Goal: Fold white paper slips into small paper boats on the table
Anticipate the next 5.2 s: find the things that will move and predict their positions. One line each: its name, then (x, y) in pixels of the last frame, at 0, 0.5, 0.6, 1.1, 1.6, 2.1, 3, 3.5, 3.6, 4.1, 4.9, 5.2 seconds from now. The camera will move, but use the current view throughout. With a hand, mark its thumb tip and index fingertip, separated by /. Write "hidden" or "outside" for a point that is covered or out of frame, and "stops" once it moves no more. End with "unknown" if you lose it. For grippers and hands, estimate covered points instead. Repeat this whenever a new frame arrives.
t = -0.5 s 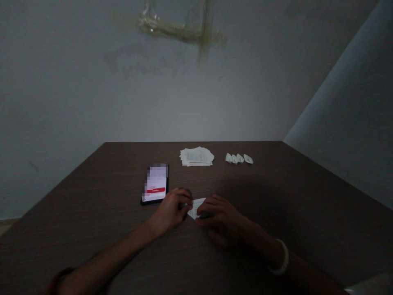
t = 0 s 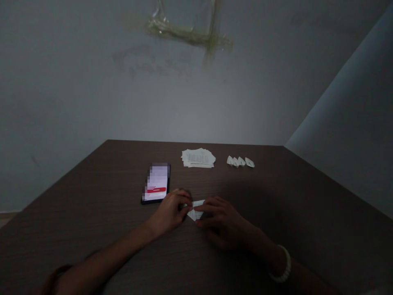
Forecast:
left hand: (190, 207)/(194, 210) (183, 224)/(195, 228) (183, 224)/(197, 227) (178, 213)/(182, 219) (178, 213)/(178, 219) (190, 208)/(184, 211) (190, 210)/(193, 205) (189, 210)/(187, 210) (189, 210)/(188, 210) (191, 212)/(191, 215) (188, 215)/(193, 218) (187, 214)/(191, 218)
right hand: (208, 233)/(198, 230) (208, 232)/(199, 229) (208, 232)/(199, 230) (208, 232)/(199, 230) (208, 231)/(198, 228) (207, 231)/(201, 231) (198, 219)/(199, 204) (202, 211)/(203, 207) (201, 211)/(203, 207) (202, 212)/(199, 208) (207, 211)/(205, 212) (208, 211)/(206, 213)

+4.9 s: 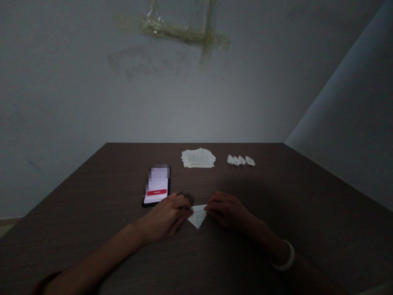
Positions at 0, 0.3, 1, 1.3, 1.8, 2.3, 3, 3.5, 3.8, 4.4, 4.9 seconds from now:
left hand: (190, 216)/(195, 218) (189, 214)/(193, 219) (186, 212)/(187, 218) (185, 215)/(185, 222) (190, 218)/(186, 223) (180, 217)/(182, 225) (181, 221)/(180, 225) (181, 221)/(183, 222) (182, 220)/(183, 222) (188, 217)/(184, 221) (186, 218)/(188, 220)
right hand: (208, 211)/(207, 212) (210, 211)/(208, 213) (209, 210)/(210, 211) (214, 214)/(209, 214) (201, 215)/(201, 215) (203, 217)/(194, 217) (205, 219)/(190, 214) (209, 215)/(198, 214) (219, 214)/(211, 217) (205, 215)/(197, 214) (208, 214)/(199, 213)

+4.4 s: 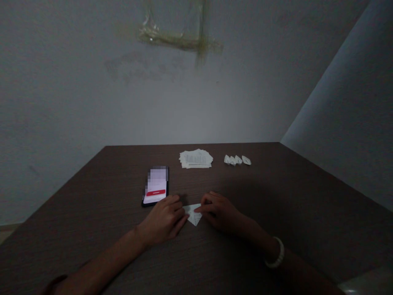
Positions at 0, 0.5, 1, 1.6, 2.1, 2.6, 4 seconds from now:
left hand: (186, 216)/(183, 220) (184, 217)/(187, 219) (181, 217)/(177, 224) (186, 214)/(179, 220) (190, 218)/(190, 214) (188, 218)/(188, 216) (187, 215)/(190, 219)
right hand: (203, 213)/(195, 213) (205, 213)/(197, 212) (205, 212)/(208, 212) (202, 213)/(201, 209) (201, 215)/(201, 211) (200, 218)/(201, 209) (202, 215)/(199, 217)

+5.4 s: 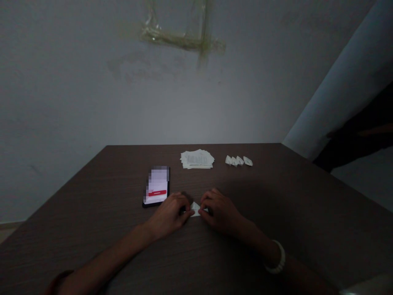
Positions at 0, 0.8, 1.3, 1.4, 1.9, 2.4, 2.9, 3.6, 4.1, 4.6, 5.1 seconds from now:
left hand: (191, 213)/(188, 214) (192, 212)/(193, 210) (188, 212)/(197, 213) (188, 212)/(197, 213) (188, 212)/(195, 212) (187, 211)/(193, 212) (179, 211)/(192, 213) (175, 210)/(183, 213) (176, 211)/(180, 215) (176, 212)/(180, 215) (184, 213)/(183, 217)
right hand: (201, 211)/(203, 213) (202, 211)/(203, 211) (202, 212)/(197, 216) (200, 214)/(197, 217) (207, 214)/(203, 217) (216, 216)/(205, 213) (210, 226)/(197, 219) (209, 225)/(199, 219) (206, 224)/(193, 214) (216, 222)/(210, 224) (202, 214)/(201, 203)

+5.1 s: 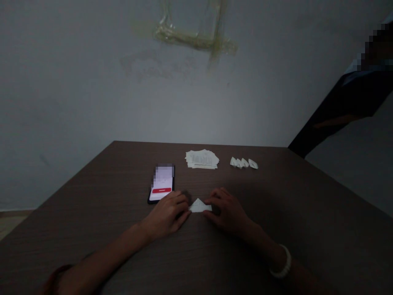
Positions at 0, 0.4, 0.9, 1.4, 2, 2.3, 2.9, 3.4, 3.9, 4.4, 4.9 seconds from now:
left hand: (189, 212)/(187, 216) (190, 211)/(193, 208) (189, 215)/(197, 207) (192, 218)/(195, 219) (191, 215)/(194, 220) (191, 213)/(194, 217) (191, 215)/(194, 214) (189, 215)/(194, 215) (189, 213)/(193, 212) stops
right hand: (206, 213)/(205, 203) (207, 211)/(207, 205) (211, 213)/(209, 215) (207, 216)/(208, 216) (207, 219)/(200, 219) (207, 220)/(199, 220) (206, 222)/(197, 222) stops

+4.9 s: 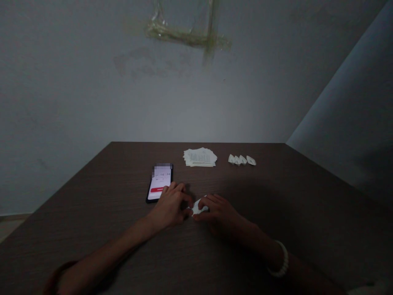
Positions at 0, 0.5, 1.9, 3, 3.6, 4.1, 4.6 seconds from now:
left hand: (189, 211)/(192, 209) (184, 209)/(191, 209) (202, 215)/(205, 218) (198, 213)/(205, 216) (197, 218)/(208, 217) stops
right hand: (204, 221)/(194, 220) (210, 208)/(203, 207) (213, 212)/(208, 213) (211, 210)/(209, 211) (208, 209)/(208, 209) (212, 213)/(205, 212) (214, 213)/(208, 212)

